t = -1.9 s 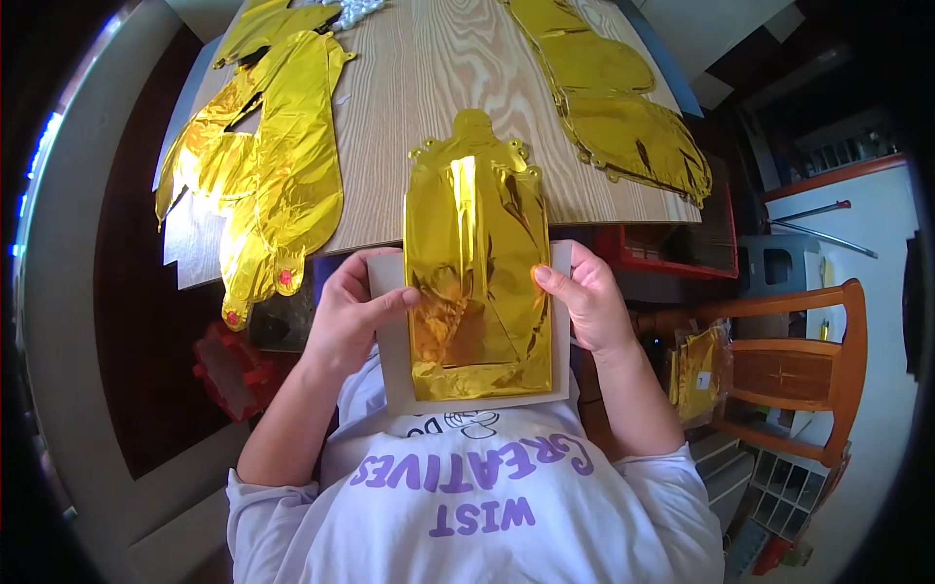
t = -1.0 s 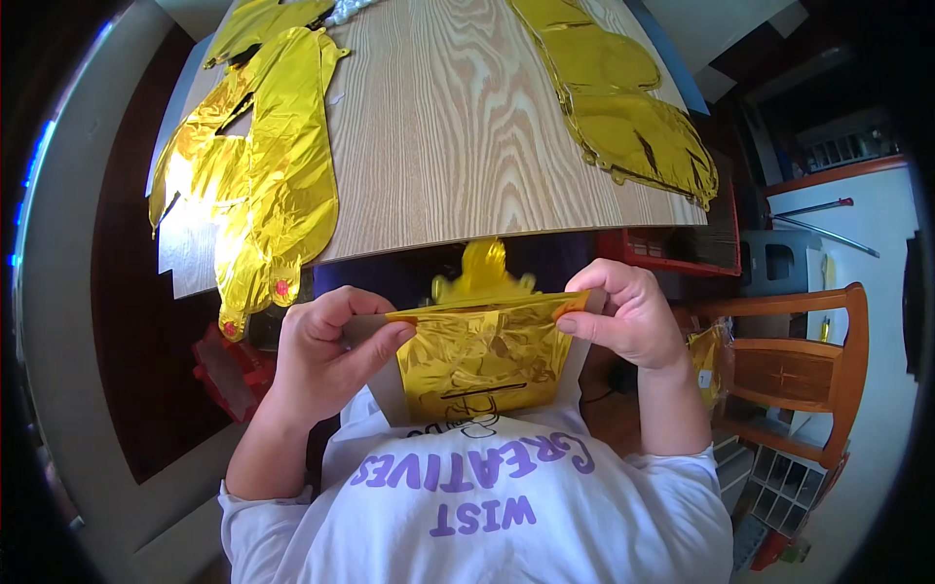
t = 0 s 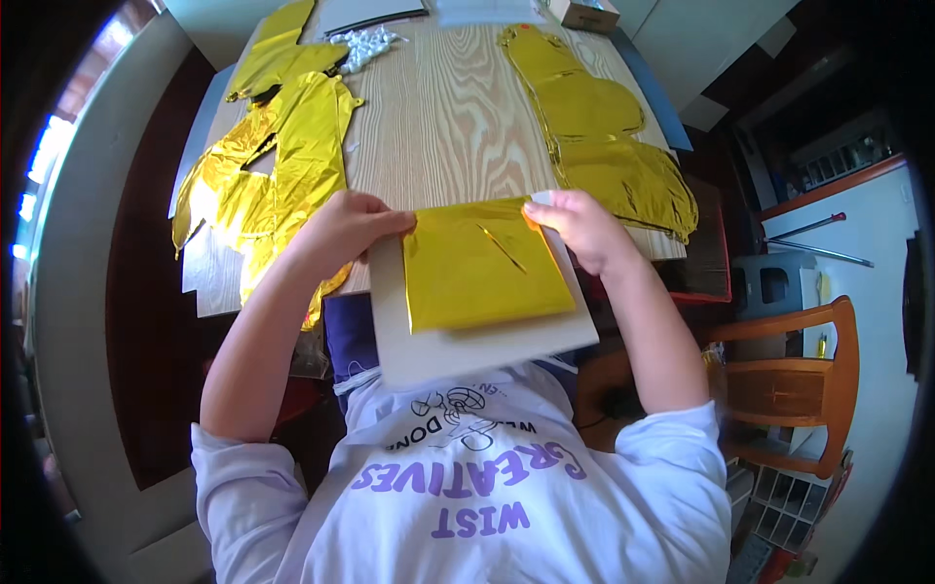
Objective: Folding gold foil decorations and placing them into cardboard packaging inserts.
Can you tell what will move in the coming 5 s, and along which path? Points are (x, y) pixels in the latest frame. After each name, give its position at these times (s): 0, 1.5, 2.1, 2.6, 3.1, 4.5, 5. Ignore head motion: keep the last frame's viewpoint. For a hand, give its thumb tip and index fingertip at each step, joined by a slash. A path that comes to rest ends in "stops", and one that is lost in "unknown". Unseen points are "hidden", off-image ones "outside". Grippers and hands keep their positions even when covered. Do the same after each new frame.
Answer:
folded gold foil balloon: (482, 267) (496, 218) (503, 226) (502, 230) (500, 230) (485, 241) (489, 249)
white cardboard insert: (479, 295) (481, 241) (482, 249) (480, 252) (482, 250) (480, 257) (489, 260)
left hand: (412, 221)/(390, 237) (512, 253)/(505, 183) (515, 267)/(511, 193) (507, 283)/(503, 197) (511, 274)/(496, 174) (532, 260)/(537, 195) (492, 202)/(487, 169)
right hand: (527, 208)/(521, 223) (538, 274)/(553, 235) (553, 275)/(545, 283) (548, 268)/(540, 276) (550, 267)/(543, 277) (548, 280)/(541, 275) (549, 285)/(541, 285)

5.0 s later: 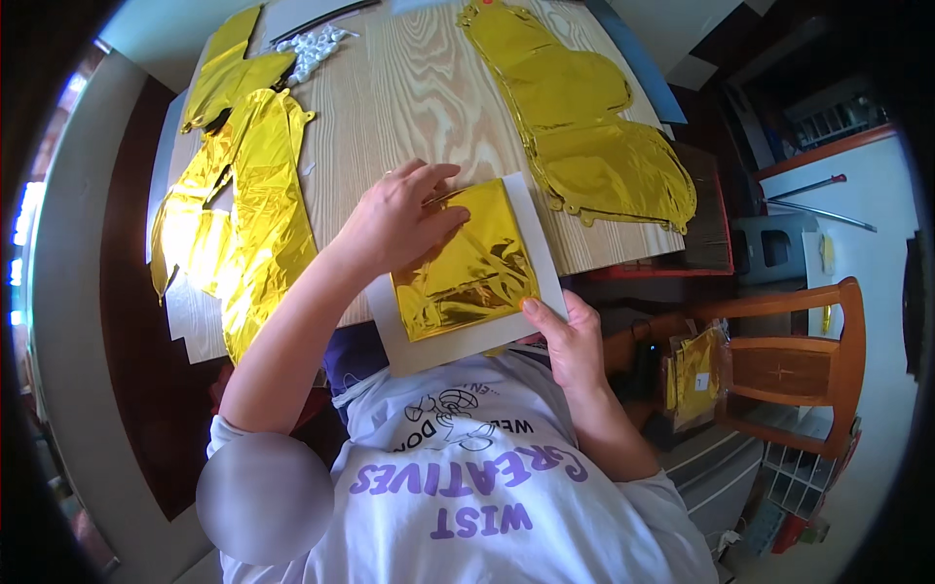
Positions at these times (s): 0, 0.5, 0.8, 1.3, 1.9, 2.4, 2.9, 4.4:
folded gold foil balloon: (463, 266) (459, 264) (454, 246) (456, 231) (456, 228) (429, 235) (421, 231) (446, 240)
white cardboard insert: (465, 277) (461, 278) (457, 261) (454, 246) (431, 251) (431, 251) (431, 251) (691, 99)
left hand: (460, 214)/(452, 174) (447, 193)/(425, 210) (438, 174)/(404, 188) (444, 211)/(436, 189) (459, 264)/(440, 178) (441, 289)/(412, 186) (486, 233)/(431, 156) (450, 246)/(409, 184)
right hand: (532, 298)/(524, 296) (544, 296)/(538, 291) (533, 279)/(528, 276) (522, 271)/(524, 274) (524, 241)/(550, 201) (436, 227)/(452, 160) (444, 227)/(451, 159) (714, 207)/(707, 189)

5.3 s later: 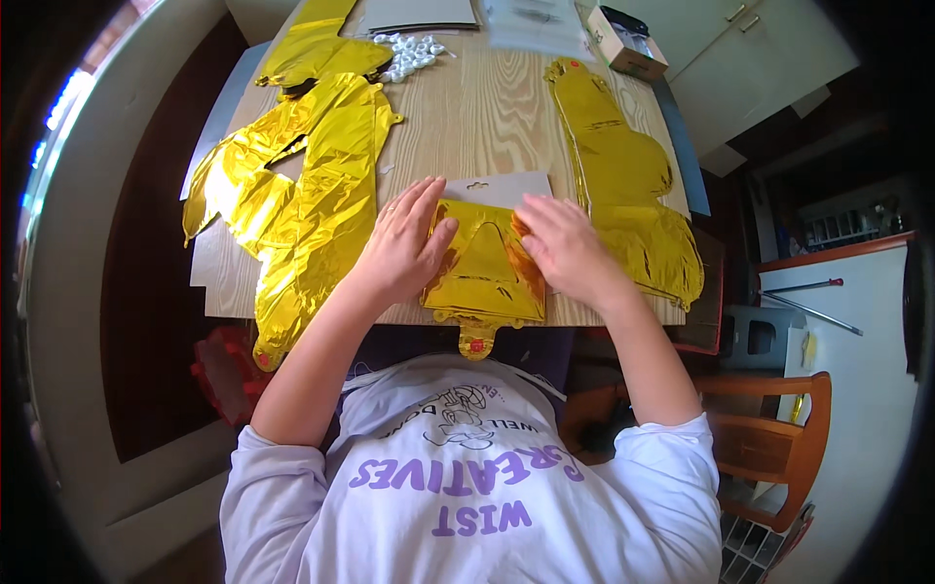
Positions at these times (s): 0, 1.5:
left hand: (450, 224)/(436, 179) (458, 288)/(481, 255)

